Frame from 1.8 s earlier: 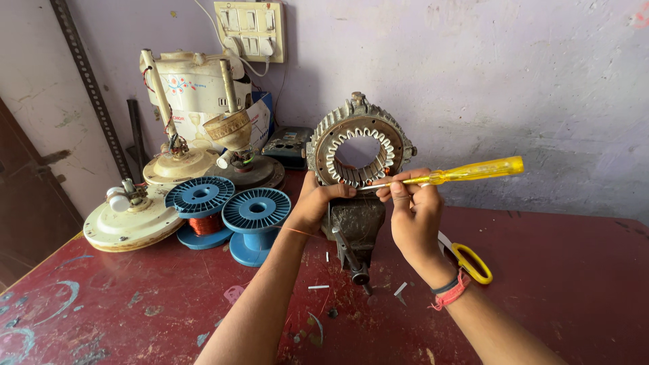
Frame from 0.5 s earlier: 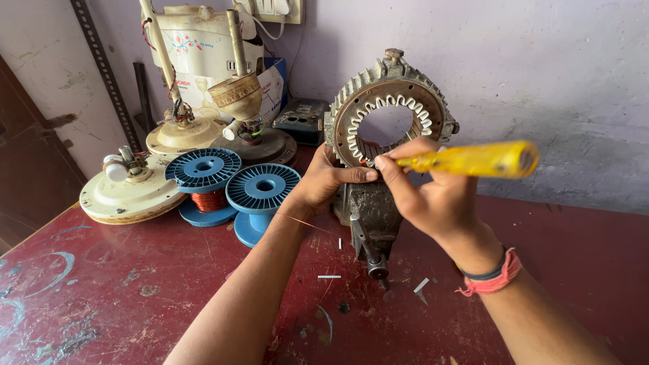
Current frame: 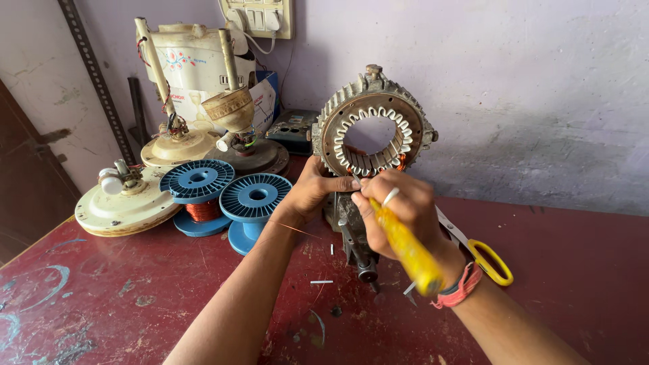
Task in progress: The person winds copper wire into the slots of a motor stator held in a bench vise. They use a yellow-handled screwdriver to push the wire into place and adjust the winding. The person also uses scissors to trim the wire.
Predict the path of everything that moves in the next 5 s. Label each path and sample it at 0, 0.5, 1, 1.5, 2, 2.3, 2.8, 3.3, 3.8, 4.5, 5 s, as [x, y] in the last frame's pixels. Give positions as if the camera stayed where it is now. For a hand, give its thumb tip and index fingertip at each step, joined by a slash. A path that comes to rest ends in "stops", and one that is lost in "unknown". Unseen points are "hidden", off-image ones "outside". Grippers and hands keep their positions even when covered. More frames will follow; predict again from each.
yellow-handled screwdriver: [391, 227] [458, 149] [443, 141] [413, 239] [461, 205] [449, 208] [420, 238] [396, 229] [390, 235] [393, 229] [398, 250]
right hand: [360, 193]/[369, 198] [393, 168]/[403, 159] [379, 166]/[393, 166] [375, 193]/[388, 204] [393, 178]/[402, 185] [390, 181]/[399, 183] [381, 190]/[393, 197] [368, 185]/[378, 187] [371, 190]/[378, 190] [368, 189]/[375, 190] [362, 202]/[371, 206]

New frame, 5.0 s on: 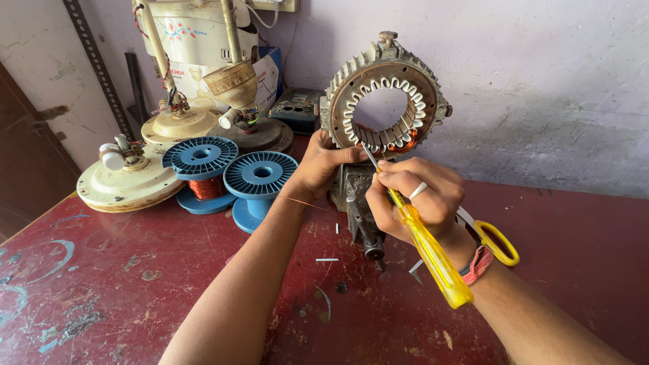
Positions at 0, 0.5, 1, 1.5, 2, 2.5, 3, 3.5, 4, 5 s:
yellow-handled screwdriver: [414, 223] [392, 224] [385, 219] [399, 215] [370, 211] [375, 189] [380, 212] [379, 222] [385, 220] [430, 194]
right hand: [377, 175]/[387, 178] [367, 175]/[372, 177] [363, 173]/[372, 177] [371, 173]/[383, 175] [354, 170]/[360, 163] [351, 153]/[359, 155] [358, 163]/[367, 166] [360, 180]/[370, 184] [366, 178]/[374, 173] [382, 150]/[386, 151]

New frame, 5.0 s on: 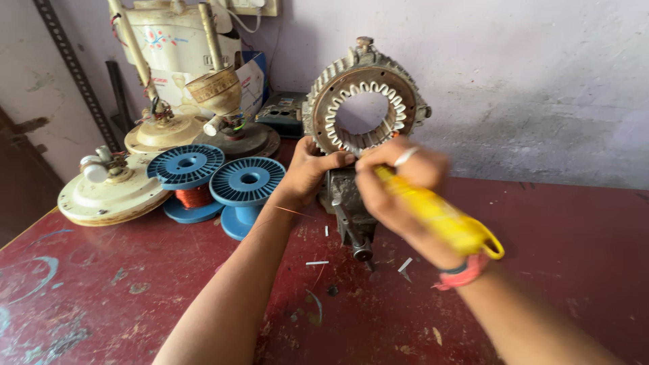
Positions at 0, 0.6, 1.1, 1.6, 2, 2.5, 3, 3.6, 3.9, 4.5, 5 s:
yellow-handled screwdriver: [414, 198] [410, 210] [417, 217] [416, 214] [432, 186] [408, 234] [425, 205] [428, 182] [411, 137] [422, 186] [411, 228]
right hand: [365, 157]/[369, 158] [374, 178]/[379, 180] [376, 182]/[381, 187] [371, 181]/[378, 182] [374, 168]/[378, 166] [371, 189]/[378, 199] [384, 177]/[385, 180] [376, 169]/[373, 163] [366, 154]/[360, 149] [370, 165]/[367, 165] [370, 177]/[374, 179]

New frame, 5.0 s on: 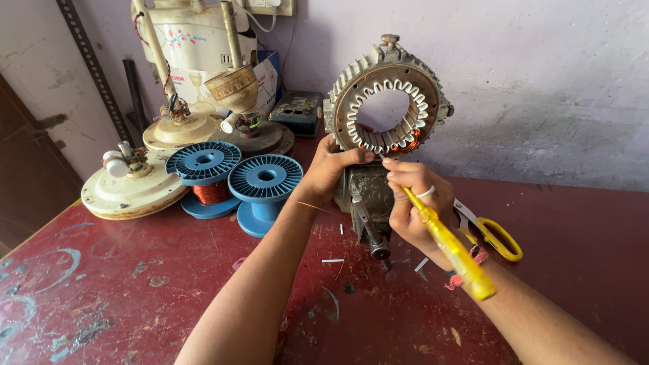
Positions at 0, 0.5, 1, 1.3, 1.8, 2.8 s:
yellow-handled screwdriver: [434, 224] [441, 214] [427, 227] [419, 229] [409, 215] [413, 202]
right hand: [392, 173]/[397, 175] [397, 170]/[403, 167] [394, 176]/[397, 175] [395, 179]/[394, 176] [387, 171]/[389, 165] [383, 158]/[389, 163]

